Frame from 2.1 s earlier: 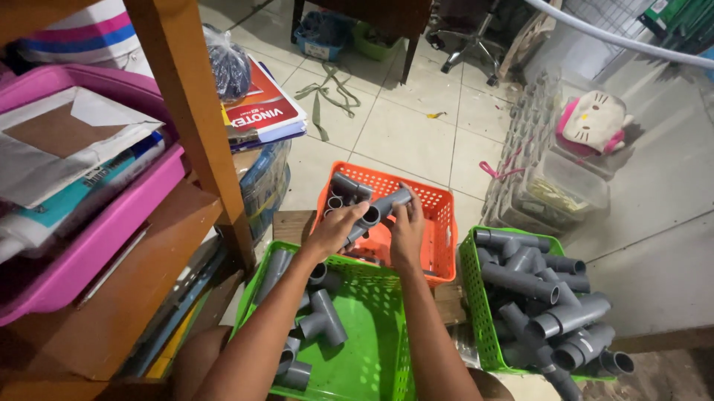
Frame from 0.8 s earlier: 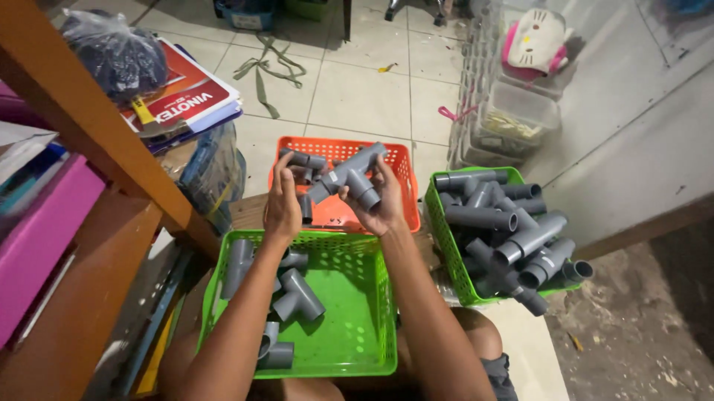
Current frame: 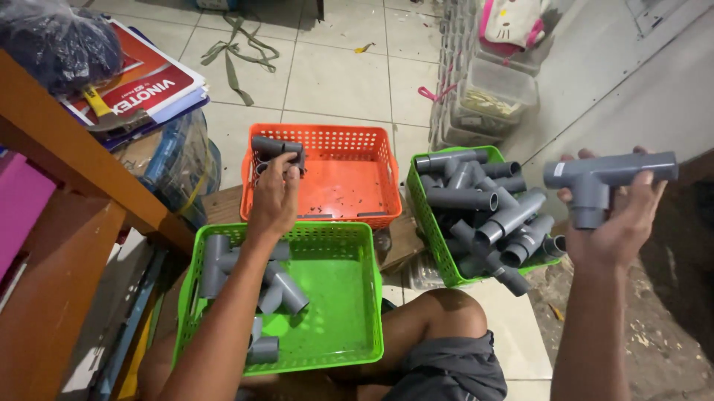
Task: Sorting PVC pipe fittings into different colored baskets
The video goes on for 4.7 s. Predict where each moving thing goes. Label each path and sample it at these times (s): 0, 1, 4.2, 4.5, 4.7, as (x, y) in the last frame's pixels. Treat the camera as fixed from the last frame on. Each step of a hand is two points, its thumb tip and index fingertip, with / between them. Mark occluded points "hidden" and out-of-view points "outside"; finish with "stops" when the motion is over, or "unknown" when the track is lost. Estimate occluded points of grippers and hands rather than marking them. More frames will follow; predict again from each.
gray PVC tee with white label: (597, 180) (507, 190) (316, 175) (305, 167) (298, 162)
left hand: (293, 170)/(296, 156) (294, 166)/(301, 168) (313, 184)/(309, 168) (304, 176)/(299, 161) (295, 168)/(291, 156)
right hand: (646, 175)/(639, 152) (491, 196)/(501, 165) unknown

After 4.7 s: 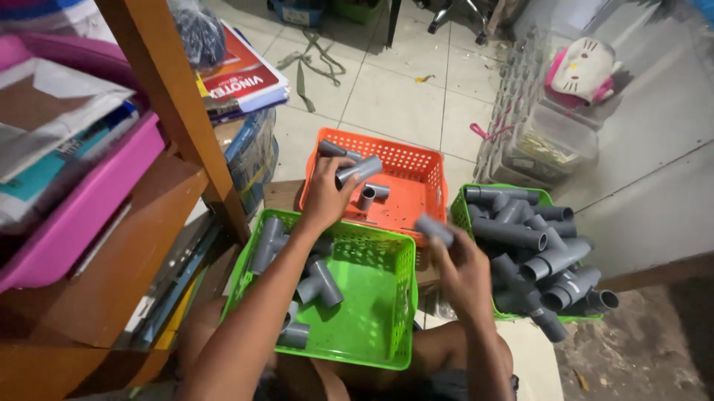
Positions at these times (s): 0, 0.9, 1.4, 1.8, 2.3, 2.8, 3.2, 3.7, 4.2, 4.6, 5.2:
gray PVC tee with white label: (358, 172) (362, 278) (363, 289) stops
gray PVC tee fitting: (507, 234) (507, 234) (507, 234) (507, 234) (500, 232) (510, 233) (349, 238) (344, 178) (361, 177) (355, 176) (347, 168)
short gray PVC pipe piece: (434, 231) (417, 181) stops
left hand: (354, 176)/(352, 165) (355, 286)/(360, 270) (358, 337)/(357, 325) (354, 329)/(356, 320) (354, 331)/(355, 324) (356, 325)/(359, 317) (375, 256)/(377, 246) (375, 185)/(363, 186) (363, 198)/(356, 206) (357, 190)/(350, 202) (350, 174)/(345, 192)
right hand: (432, 250)/(438, 234) (407, 302)/(405, 290) (431, 297)/(437, 276) (520, 253)/(530, 222) (521, 250)/(526, 225) (534, 262)/(542, 233) (385, 270)/(389, 239) (377, 227)/(389, 201) (392, 202)/(400, 187) (375, 205)/(386, 179) (385, 204)/(398, 185)

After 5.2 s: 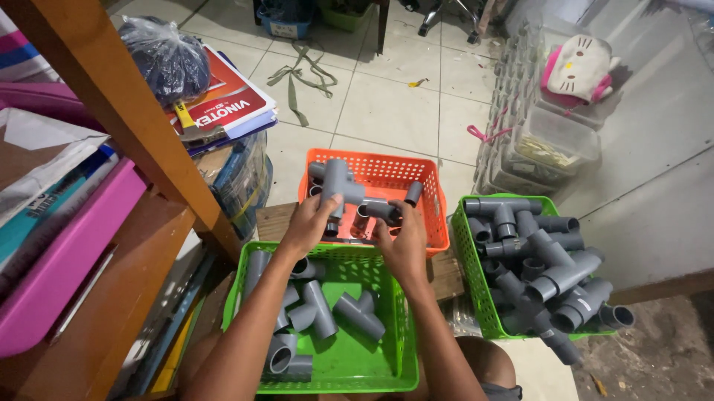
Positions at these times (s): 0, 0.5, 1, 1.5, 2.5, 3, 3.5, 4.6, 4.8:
gray PVC tee fitting: (338, 188) (358, 213) (365, 215) (379, 220) (368, 286) stops
gray PVC tee fitting: (567, 273) (567, 273) (567, 273) (567, 273) (567, 272) (567, 271) (575, 266) (362, 201) (358, 198)
short gray PVC pipe piece: (380, 209) hidden hidden hidden (383, 226) (383, 226) (383, 226) hidden hidden
left hand: (341, 196)/(337, 213) (351, 219)/(345, 234) (362, 224)/(360, 230) (344, 198)/(352, 215) (364, 222)/(357, 222) (360, 221)/(358, 222) (361, 222)/(356, 225) (364, 229)/(357, 196) (360, 221)/(353, 197)
right hand: (380, 222)/(392, 202) (389, 217)/(387, 185) (385, 213)/(379, 211) (408, 207)/(395, 214) (530, 222)/(533, 217) (544, 257)/(569, 247) (562, 270)/(575, 260) (372, 197)/(379, 193) (380, 195)/(381, 191)

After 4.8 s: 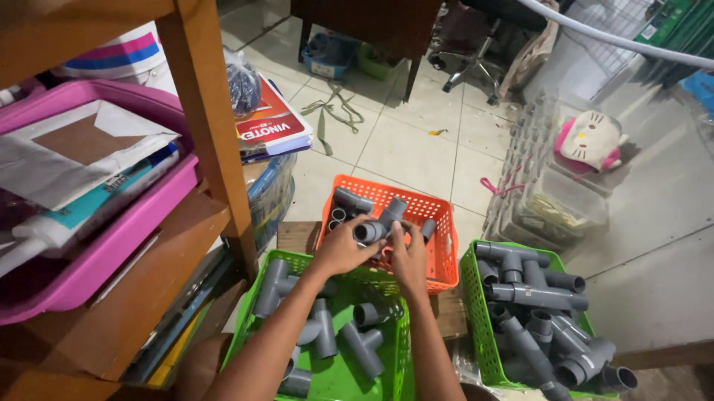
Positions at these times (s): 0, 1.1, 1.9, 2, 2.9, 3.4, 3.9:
gray PVC tee fitting: (379, 224) (361, 226) (351, 215) (358, 213) (379, 241) (369, 221) (377, 219)
short gray PVC pipe piece: hidden hidden (381, 230) (396, 227) hidden hidden hidden
left hand: (380, 245)/(375, 222) (365, 212)/(352, 215) (362, 212)/(344, 200) (370, 214)/(354, 201) (381, 235)/(379, 227) (356, 205)/(358, 214) (359, 201)/(371, 214)
right hand: (399, 225)/(400, 222) (401, 233)/(404, 222) (395, 225)/(391, 230) (410, 227)/(408, 225) (409, 230)/(410, 219) (417, 227)/(421, 221) (395, 231)/(388, 231)

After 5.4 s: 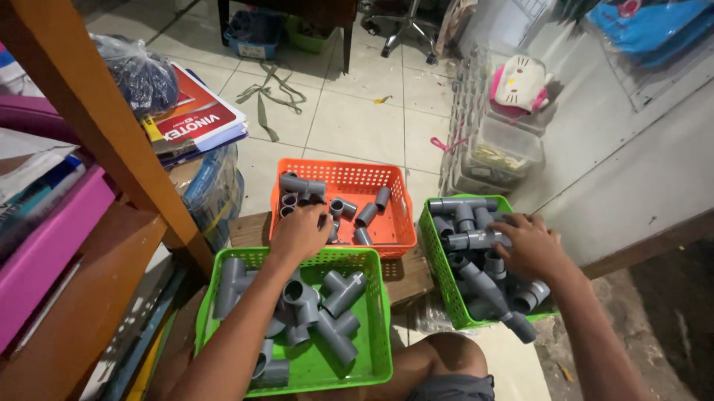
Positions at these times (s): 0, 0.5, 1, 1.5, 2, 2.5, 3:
gray PVC tee fitting: (482, 239) (479, 241) (480, 241) (489, 234) (498, 232) (417, 210) (367, 210)
left hand: (329, 218)/(324, 218) (330, 217)/(323, 220) (330, 218)/(324, 219) (329, 218)/(323, 219) (328, 214)/(318, 222) (325, 208)/(322, 200) (335, 227)/(330, 206)
right hand: (493, 245)/(489, 229) (490, 240)/(496, 227) (487, 241)/(497, 236) (499, 252)/(506, 233) (507, 239)/(511, 230) (422, 219)/(429, 214) (380, 214)/(395, 201)

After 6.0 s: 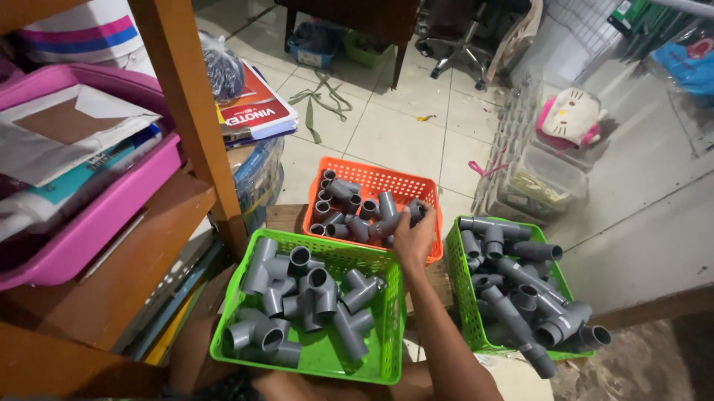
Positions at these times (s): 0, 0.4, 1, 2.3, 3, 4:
gray PVC tee fitting: (389, 218) (390, 219) (395, 213) (355, 210) (360, 277) (362, 308)
left hand: outside/(277, 386) (376, 399)/(390, 371) (372, 242)/(363, 232) (356, 196)/(351, 184) (345, 296)/(369, 273) (353, 342)/(358, 330)
right hand: (408, 208)/(421, 201) (408, 209)/(421, 201) (422, 211)/(425, 211) (403, 209)/(400, 203) (397, 219)/(408, 203) (392, 214)/(399, 202)

